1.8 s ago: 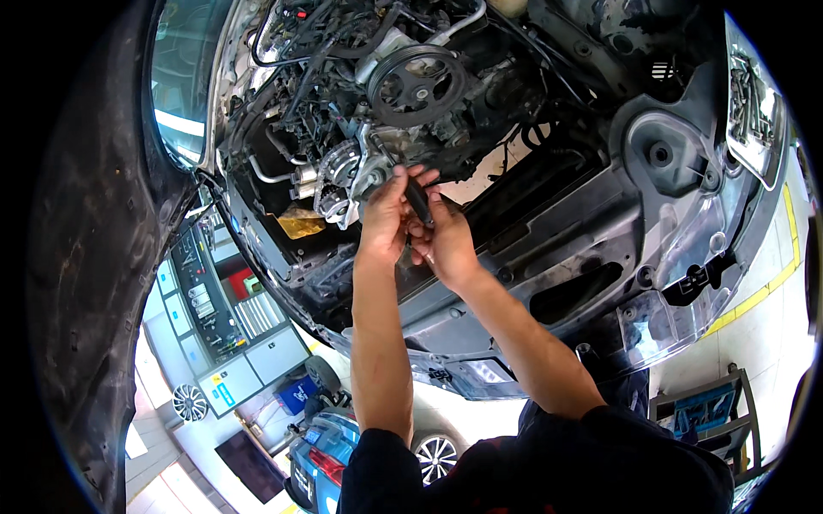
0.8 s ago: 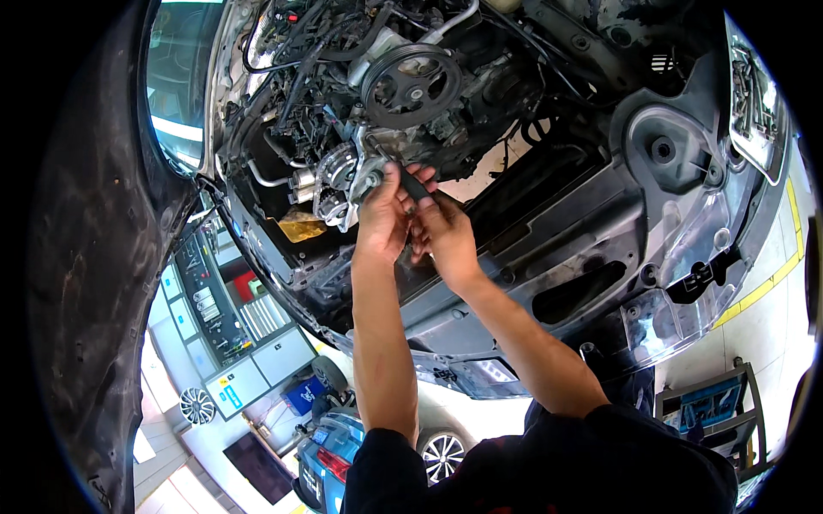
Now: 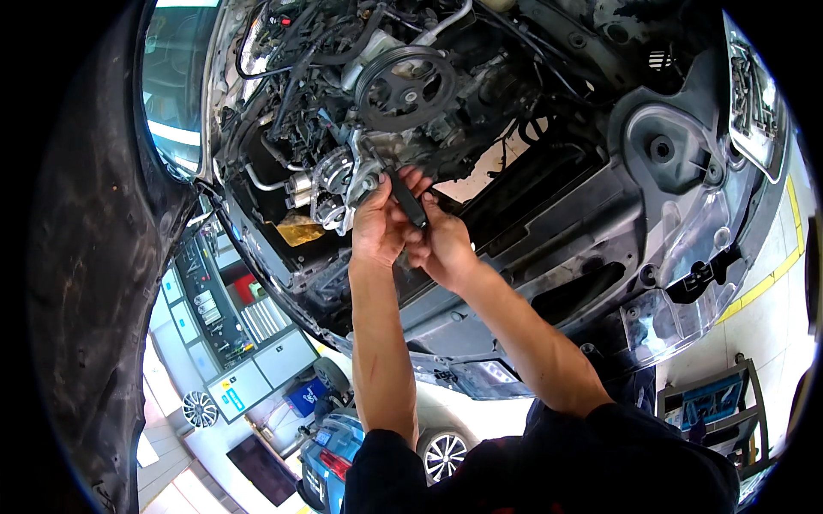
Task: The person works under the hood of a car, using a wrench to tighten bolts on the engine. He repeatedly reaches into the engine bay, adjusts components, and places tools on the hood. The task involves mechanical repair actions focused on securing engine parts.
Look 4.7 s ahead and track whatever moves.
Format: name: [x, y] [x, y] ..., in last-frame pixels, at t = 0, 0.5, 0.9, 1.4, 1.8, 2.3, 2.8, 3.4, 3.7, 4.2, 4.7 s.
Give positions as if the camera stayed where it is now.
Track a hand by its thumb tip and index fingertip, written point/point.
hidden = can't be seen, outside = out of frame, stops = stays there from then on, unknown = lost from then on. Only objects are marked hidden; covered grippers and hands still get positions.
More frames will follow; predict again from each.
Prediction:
black-handled socket driver: [397, 186] [398, 179] [396, 177] [463, 197] [456, 199] [445, 202] [622, 229] [556, 289] [571, 251] [599, 107] [621, 92]
small metal bolt: hidden hidden hidden hidden hidden [778, 120] hidden [582, 281] hidden hidden hidden
left hand: [388, 171]/[408, 174] [384, 174]/[402, 170] [382, 172]/[403, 173] [458, 186]/[470, 195] [469, 191]/[468, 193] [456, 209]/[447, 194] [636, 248]/[622, 195] [553, 293]/[563, 274] [565, 257]/[565, 250] [502, 142]/[511, 144] [509, 134]/[497, 130]
right hand: [419, 201]/[407, 212] [406, 204]/[414, 197] [387, 191]/[394, 190] [520, 235]/[528, 212] [564, 255]/[570, 226] unknown

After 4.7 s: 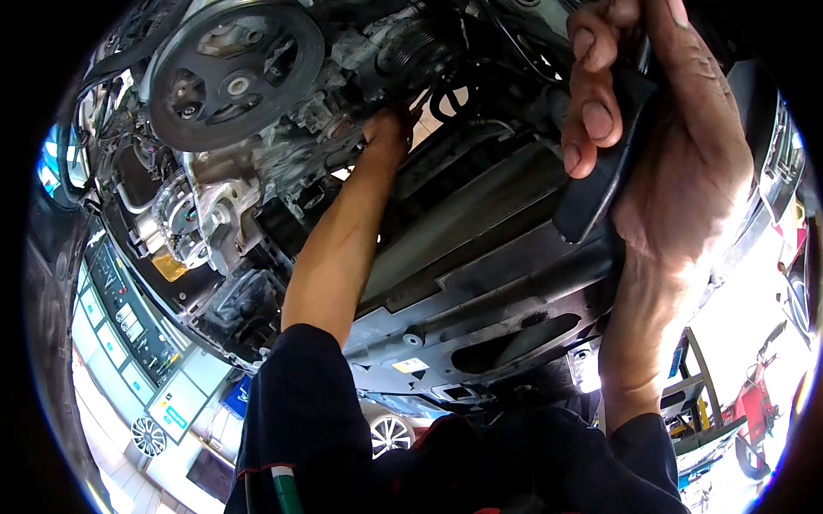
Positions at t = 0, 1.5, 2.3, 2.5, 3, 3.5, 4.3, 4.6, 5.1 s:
black-handled socket driver: [630, 90] [613, 99] [613, 98] [613, 98] [612, 75] [422, 119] [411, 137] [411, 130] [426, 124]
left hand: [419, 111]/[405, 106] [391, 105]/[399, 101] [399, 96]/[408, 94] [387, 99]/[399, 101] [423, 102]/[435, 107] [418, 150]/[413, 125] [420, 142]/[424, 138] [425, 132]/[431, 133] [439, 120]/[444, 132]
right hand: [658, 302]/[610, 347] [689, 73]/[623, 64] [681, 67]/[620, 52] [681, 67]/[618, 47] [670, 45]/[604, 25] [531, 20]/outside [491, 491]/[466, 474] [525, 75]/[505, 53] [451, 176]/[467, 168]

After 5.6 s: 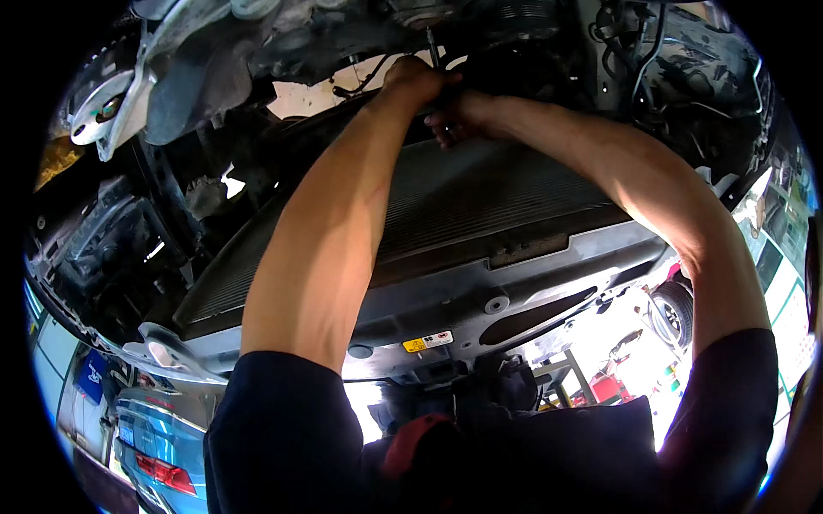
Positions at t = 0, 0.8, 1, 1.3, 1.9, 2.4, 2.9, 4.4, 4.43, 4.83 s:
black-handled socket driver: [440, 75] [443, 74] [447, 76] [447, 80] [445, 79] [441, 83] [444, 79] [453, 72] [453, 74] [459, 78]
left hand: [454, 76]/[428, 81] [452, 74]/[451, 77] [455, 76]/[448, 71] [463, 73]/[443, 78] [466, 65]/[444, 68] [456, 54]/[436, 73] [462, 52]/[445, 70] [468, 73]/[446, 72] [467, 69]/[444, 70] [454, 55]/[441, 57]
right hand: [424, 123]/[428, 122] [430, 113]/[424, 107] [433, 112]/[427, 105] [432, 117]/[427, 112] [429, 116]/[423, 109] [430, 114]/[423, 108] [426, 111]/[423, 106] [440, 110]/[435, 104] [440, 111]/[435, 104] [437, 103]/[433, 96]

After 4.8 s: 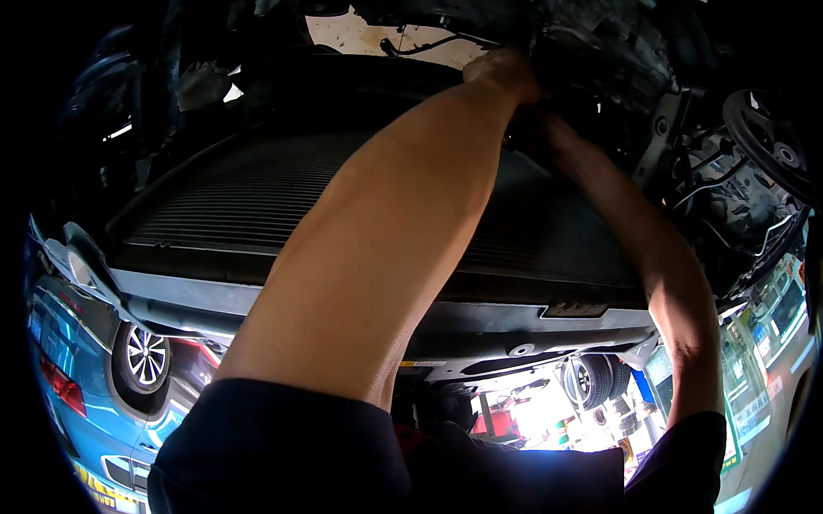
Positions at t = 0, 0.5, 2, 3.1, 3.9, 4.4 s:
black-handled socket driver: [530, 103] [526, 94] [491, 82] [417, 469] [606, 496] [584, 508]
small metal bolt: hidden hidden hidden [692, 295] [681, 469] [609, 496]
left hand: [536, 79]/[519, 73] [536, 99]/[518, 82] [475, 85]/[449, 77] [438, 480]/[434, 446] [593, 504]/[628, 485] [567, 508]/[617, 503]
right hand: [499, 115]/[496, 106] [499, 108]/[496, 101] [477, 80]/[479, 95] [694, 299]/[699, 294] [681, 473]/[688, 462] [623, 500]/[620, 485]

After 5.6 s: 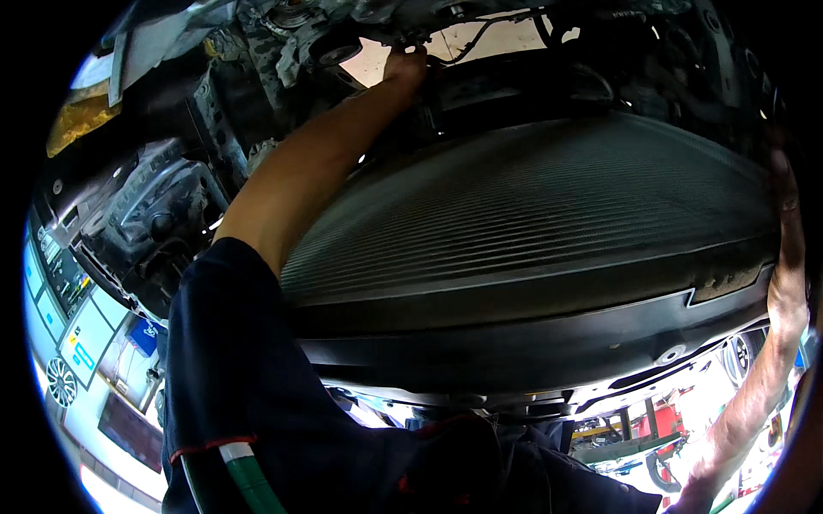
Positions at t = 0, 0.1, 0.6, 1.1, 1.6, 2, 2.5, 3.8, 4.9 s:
black-handled socket driver: [420, 93] [437, 84] [451, 78] [453, 80] [454, 82] [459, 75] [458, 80] [456, 79] [457, 73]
left hand: [428, 72]/[425, 55] [427, 69]/[424, 49] [453, 44]/[452, 55] [464, 68]/[472, 82] [469, 78]/[446, 87] [472, 83]/[453, 90] [468, 74]/[452, 81] [467, 73]/[451, 83] [474, 71]/[455, 73]
right hand: [768, 173]/[762, 147] [775, 175]/[767, 148] [572, 103]/[594, 98] [445, 108]/[447, 106] [442, 120]/[446, 113] [444, 117]/[450, 105] [446, 114]/[450, 110] [447, 102]/[449, 105] [442, 100]/[445, 98]

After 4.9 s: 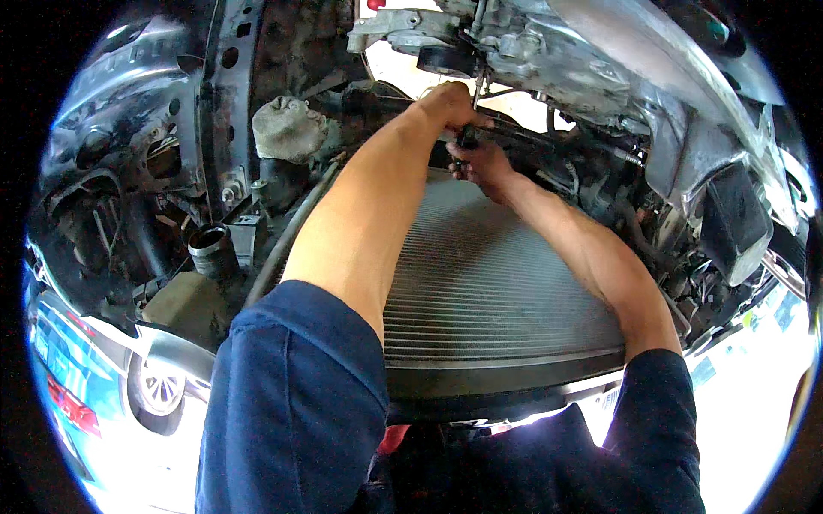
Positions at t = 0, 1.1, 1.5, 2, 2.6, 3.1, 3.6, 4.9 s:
black-handled socket driver: [471, 125] [468, 121] [466, 118] [470, 117] [464, 113] [469, 109] [463, 133] [574, 466]
left hand: [484, 130]/[461, 118] [492, 125]/[468, 127] [484, 123]/[457, 125] [477, 118]/[469, 118] [470, 115]/[451, 109] [495, 113]/[470, 113] [477, 104]/[466, 95] [605, 462]/[612, 452]
right hand: [451, 147]/[449, 143] [451, 140]/[445, 132] [449, 137]/[443, 137] [448, 142]/[449, 135] [445, 134]/[444, 129] [448, 121]/[448, 126] [445, 143]/[445, 156] [537, 472]/[538, 461]

